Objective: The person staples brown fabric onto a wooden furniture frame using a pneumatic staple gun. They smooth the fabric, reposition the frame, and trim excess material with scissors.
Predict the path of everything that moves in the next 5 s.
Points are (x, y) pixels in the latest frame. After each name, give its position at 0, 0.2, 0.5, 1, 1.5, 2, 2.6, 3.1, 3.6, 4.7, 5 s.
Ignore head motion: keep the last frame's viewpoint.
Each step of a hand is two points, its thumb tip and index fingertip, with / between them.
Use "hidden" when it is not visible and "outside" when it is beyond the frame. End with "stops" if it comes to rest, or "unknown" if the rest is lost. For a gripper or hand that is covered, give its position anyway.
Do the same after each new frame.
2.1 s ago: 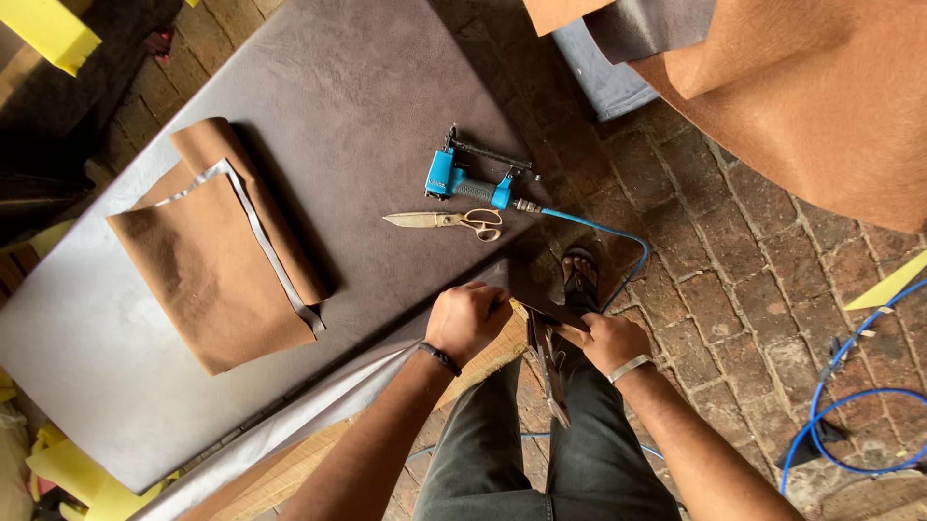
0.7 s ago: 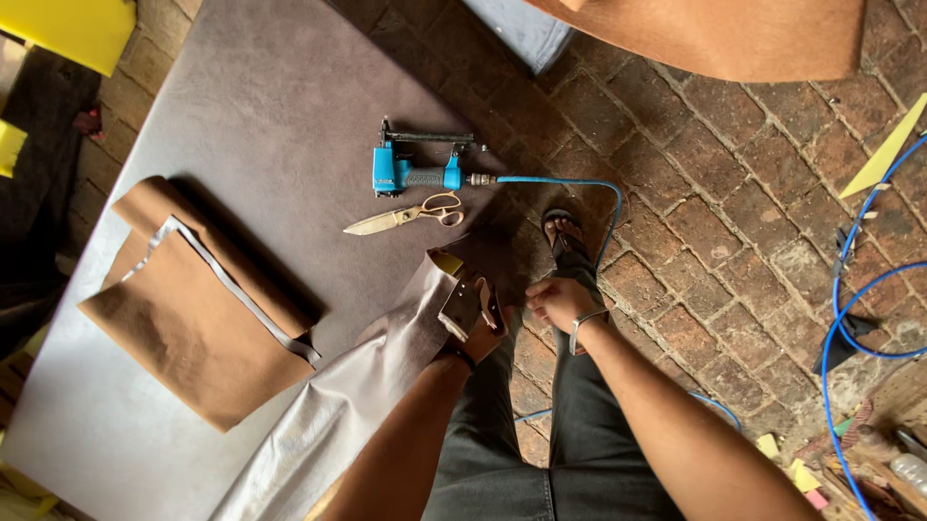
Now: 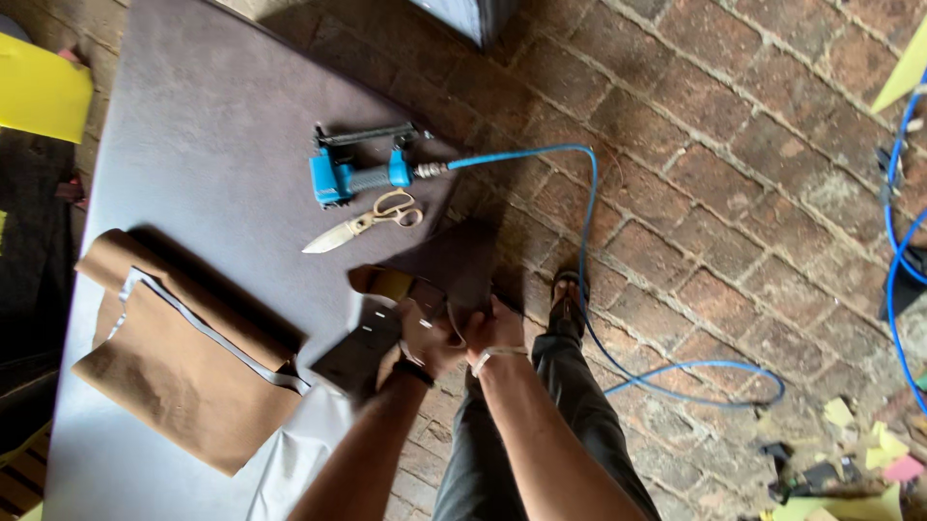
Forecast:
blue pneumatic staple gun: (362, 169) (362, 169) (362, 169) (378, 157) (483, 141) (516, 348) (510, 337) (582, 315) (570, 300) (536, 290) (532, 292)
wooden furniture frame with metal bracket: (406, 347) (390, 353) (399, 359) (437, 361) (420, 375) (428, 376) (430, 375) (453, 372) (478, 350) (478, 358) (476, 357)
dark brown upholstery fabric: (452, 268) (448, 264) (447, 258) (452, 254) (465, 260) (471, 261) (475, 259) (499, 261) (551, 235) (542, 245) (541, 246)
left hand: (473, 319)/(462, 320) (468, 307)/(460, 308) (471, 306)/(461, 314) (488, 304)/(479, 284) (482, 305)/(469, 309) (476, 292)/(458, 285) (474, 291)/(462, 283) (471, 288)/(454, 280) (518, 252)/(507, 243) (504, 259)/(508, 236) (502, 256)/(505, 236)
right hand: (493, 294)/(478, 285) (490, 283)/(477, 276) (486, 244)/(485, 248) (401, 178)/(393, 158) (484, 179)/(501, 163) (531, 353)/(513, 330) (529, 334)/(508, 327) (565, 343)/(573, 306) (581, 318)/(555, 291) (558, 298)/(537, 272) (552, 297)/(535, 274)

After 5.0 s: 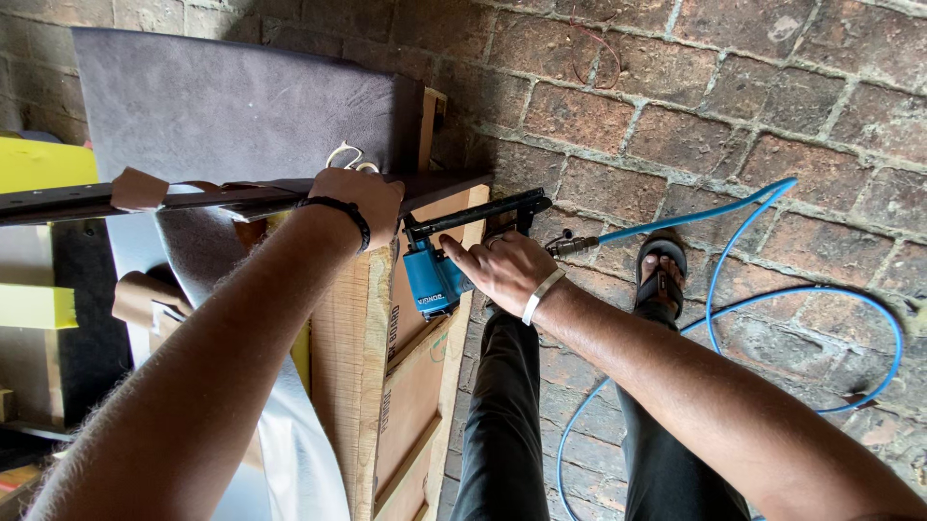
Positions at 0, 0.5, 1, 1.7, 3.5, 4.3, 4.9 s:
blue pneumatic staple gun: (461, 258) (476, 260) (347, 175) (272, 164) (294, 121) stops
brass tailor's scissors: (346, 159) (346, 159) (346, 159) (346, 159) (635, 363) (529, 282) (511, 240)
wooden furniture frame with metal bracket: (384, 347) (340, 382) (359, 369) (363, 338) (463, 357) (455, 372) (435, 355)
dark brown upholstery fabric: (423, 191) (359, 198) (289, 320) (326, 255) (435, 184) (445, 200) (425, 165)
left hand: (377, 215)/(389, 195) (368, 251)/(380, 223) (332, 336)/(249, 319) (342, 295)/(314, 273) (497, 239)/(505, 237) (490, 251)/(494, 253) (474, 223)/(475, 225)
right hand: (491, 258)/(456, 235) (512, 284)/(481, 238) (414, 190)/(365, 150) (358, 182)/(347, 187) (716, 363)/(807, 401) (508, 234)/(557, 294) (511, 159)/(523, 221)

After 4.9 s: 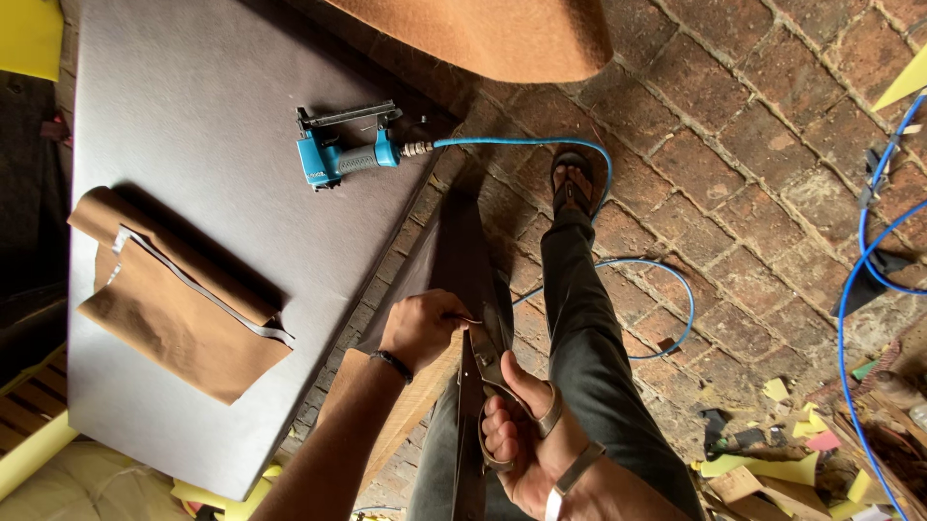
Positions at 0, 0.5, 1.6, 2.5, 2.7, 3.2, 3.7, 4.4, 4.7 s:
brass tailor's scissors: (491, 376) (493, 374) (496, 364) (500, 344) (534, 352) (503, 338) (529, 336) (544, 322) (543, 328)
wooden furniture frame with metal bracket: (413, 405) (420, 401) (424, 398) (426, 384) (422, 383) (428, 384) (429, 384) (424, 380) (423, 378)
left hand: (467, 321)/(467, 321) (469, 331)/(468, 328) (465, 334)/(466, 331) (440, 292)/(439, 289) (406, 276)/(404, 276) (441, 295)/(441, 291) (421, 287)/(416, 281) (418, 286)/(418, 284) (425, 291)/(420, 289)
right hand: (515, 360)/(507, 412) (515, 347)/(506, 395) (509, 338)/(504, 379) (519, 336)/(514, 369) (551, 347)/(547, 386) (530, 326)/(519, 359) (529, 347)/(538, 381) (569, 362)/(589, 352) (557, 367)/(575, 351)

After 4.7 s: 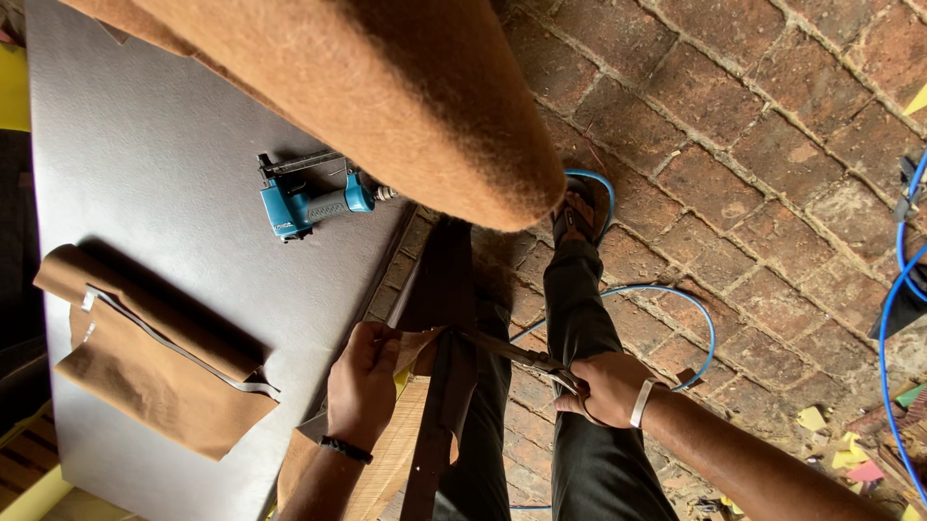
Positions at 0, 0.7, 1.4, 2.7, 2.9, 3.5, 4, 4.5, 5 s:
brass tailor's scissors: (536, 362) (531, 315) (525, 299) (294, 254) stops
wooden furniture frame with metal bracket: (398, 441) (364, 411) (354, 394) (329, 386) (327, 381) (322, 394) (328, 387) (339, 379) (333, 393)
dark brown upholstery fabric: (432, 311) (430, 281) (421, 277) (376, 270) (394, 262) (380, 277) (384, 268) (376, 271) (379, 284)
left hand: (395, 340)/(390, 336) (395, 305)/(389, 301) (388, 314)/(380, 306) (337, 302)/(365, 301) (330, 288)/(355, 290) (335, 334)/(342, 337) (331, 316)/(368, 296) (357, 323)/(370, 309) (359, 323)/(365, 321)
right hand: (555, 405)/(575, 383) (559, 351)/(575, 340) (549, 325)/(570, 316) (410, 261)/(402, 253) (417, 280)/(408, 268) (427, 290)/(399, 281) (387, 301)/(380, 292) (401, 297)/(390, 290) (354, 207)/(332, 194)

